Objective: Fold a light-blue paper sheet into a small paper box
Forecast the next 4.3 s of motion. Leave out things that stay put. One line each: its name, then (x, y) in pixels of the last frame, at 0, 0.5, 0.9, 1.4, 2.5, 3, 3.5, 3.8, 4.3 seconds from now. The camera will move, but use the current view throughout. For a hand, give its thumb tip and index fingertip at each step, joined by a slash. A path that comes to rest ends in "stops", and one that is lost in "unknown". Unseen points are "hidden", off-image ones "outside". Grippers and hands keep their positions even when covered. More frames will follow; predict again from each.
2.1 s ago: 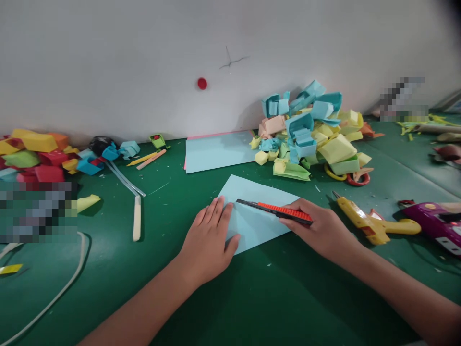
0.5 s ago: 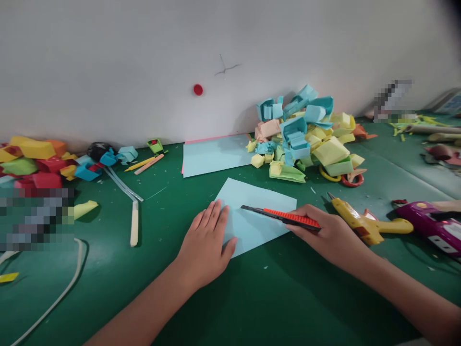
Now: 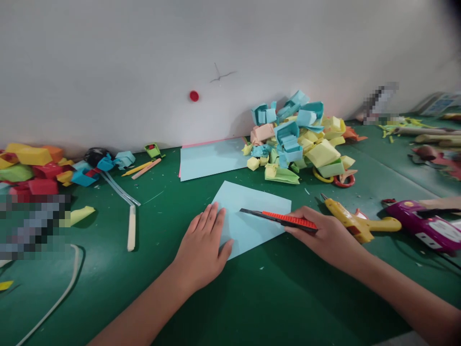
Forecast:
orange utility knife: (281, 219) (285, 221) (288, 223) (292, 224) (299, 226) (302, 227) stops
left hand: (231, 238)/(224, 210) (232, 238)/(225, 211) (231, 238)/(225, 211) (231, 238)/(225, 210) (231, 237)/(225, 210) (231, 238)/(225, 210) (245, 240)/(258, 226) (258, 248)/(268, 224) (260, 251)/(267, 224)
right hand: (288, 227)/(291, 224) (291, 228)/(294, 226) (295, 231)/(297, 227) (299, 232)/(301, 229) (307, 234)/(307, 231) (311, 235)/(311, 232) (310, 234)/(311, 233) (311, 233)/(311, 231) (314, 237)/(313, 233)

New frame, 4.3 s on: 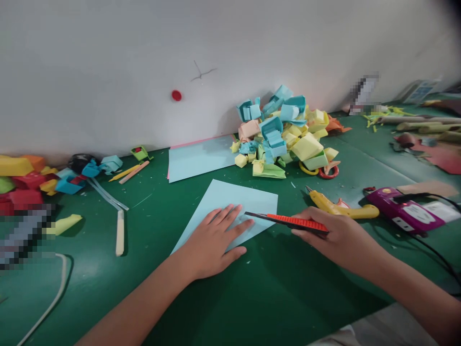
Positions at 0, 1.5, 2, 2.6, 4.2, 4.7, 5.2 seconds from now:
orange utility knife: (288, 221) (295, 220) (299, 222) (304, 223) (318, 226) stops
right hand: (295, 230)/(296, 227) (306, 228)/(305, 225) (310, 229)/(308, 226) (316, 231)/(313, 227) (330, 233)/(325, 227) stops

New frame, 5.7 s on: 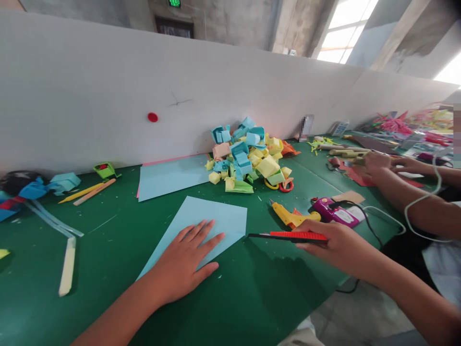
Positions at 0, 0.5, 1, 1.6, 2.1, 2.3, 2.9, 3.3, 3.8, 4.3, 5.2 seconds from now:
orange utility knife: (289, 236) (297, 235) (290, 233) (265, 201) (268, 193) (266, 198) (268, 202) (260, 214) stops
folded light-blue paper sheet: (195, 233) (195, 232) (196, 233) (195, 232) (195, 233) (195, 233) (196, 232) (196, 232) (194, 239) (187, 251) (180, 257)
light-blue paper strip: hidden hidden hidden hidden hidden hidden hidden hidden (222, 219) (225, 236) (230, 257)
left hand: (216, 264)/(225, 236) (216, 264)/(225, 236) (216, 263)/(225, 235) (216, 263)/(225, 235) (216, 264)/(224, 236) (216, 264)/(225, 237) (217, 264)/(226, 236) (218, 266)/(225, 236) (212, 272)/(225, 246) (188, 252)/(199, 239) (185, 273)/(190, 238)
right hand: (298, 243)/(295, 237) (301, 239)/(305, 240) (293, 235)/(304, 241) (280, 210)/(278, 215) (283, 204)/(277, 199) (284, 210)/(277, 209) (271, 221)/(268, 202) (266, 229)/(258, 220) (254, 238)/(247, 240) (241, 264)/(224, 249) (213, 252)/(205, 223)

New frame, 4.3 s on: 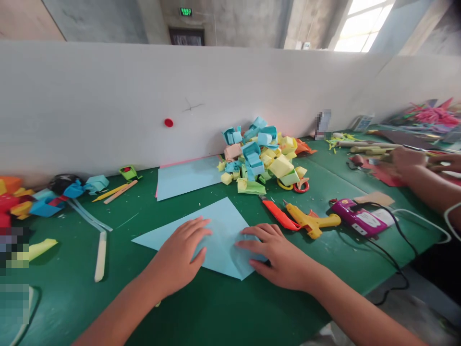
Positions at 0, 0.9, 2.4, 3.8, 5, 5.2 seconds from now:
folded light-blue paper sheet: (202, 246) (196, 252) (197, 251) (200, 251) (196, 236) (195, 233)
light-blue paper strip: (238, 234) (242, 255) (250, 253) (260, 240) (256, 229) (256, 229)
left hand: (203, 247)/(213, 235) (201, 267)/(205, 235) (201, 267)/(205, 234) (196, 257)/(207, 239) (177, 233)/(166, 216) (175, 228)/(155, 211)
right hand: (254, 262)/(237, 246) (227, 249)/(219, 221) (233, 248)/(223, 219) (245, 231)/(235, 214) (234, 263)/(235, 261) (236, 253)/(240, 256)

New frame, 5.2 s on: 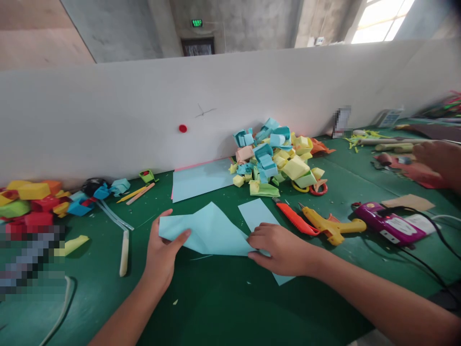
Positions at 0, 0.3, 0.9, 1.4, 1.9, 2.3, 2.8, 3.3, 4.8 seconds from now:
folded light-blue paper sheet: (209, 234) (212, 230) (226, 235) (230, 253) stops
left hand: (190, 228)/(171, 212) (189, 233)/(185, 217) (207, 252)/(212, 231) (220, 272)/(224, 250) (223, 277)/(228, 252) (225, 280)/(239, 260) (225, 281)/(238, 259) (226, 280)/(239, 258) (226, 280)/(241, 255)
right hand: (250, 256)/(254, 259) (255, 241)/(239, 215) (257, 231)/(248, 217) (237, 289)/(226, 246) (237, 280)/(224, 248) (236, 275)/(223, 243) (236, 271)/(223, 244) (237, 257)/(223, 243) (237, 255)/(224, 243)

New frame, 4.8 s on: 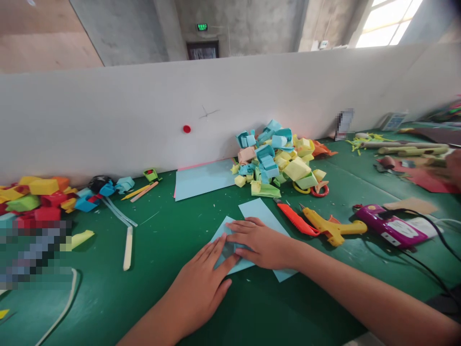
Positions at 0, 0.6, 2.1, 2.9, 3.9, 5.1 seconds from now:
left hand: (226, 277)/(241, 252) (228, 280)/(239, 255) (228, 282)/(240, 254) outside/(172, 304) (211, 270)/(221, 266) (214, 269)/(229, 249)
right hand: (237, 253)/(225, 241) (236, 257)/(225, 240) (233, 250)/(225, 239) (235, 255)/(226, 229) (233, 256)/(226, 230) (282, 267)/(265, 262)

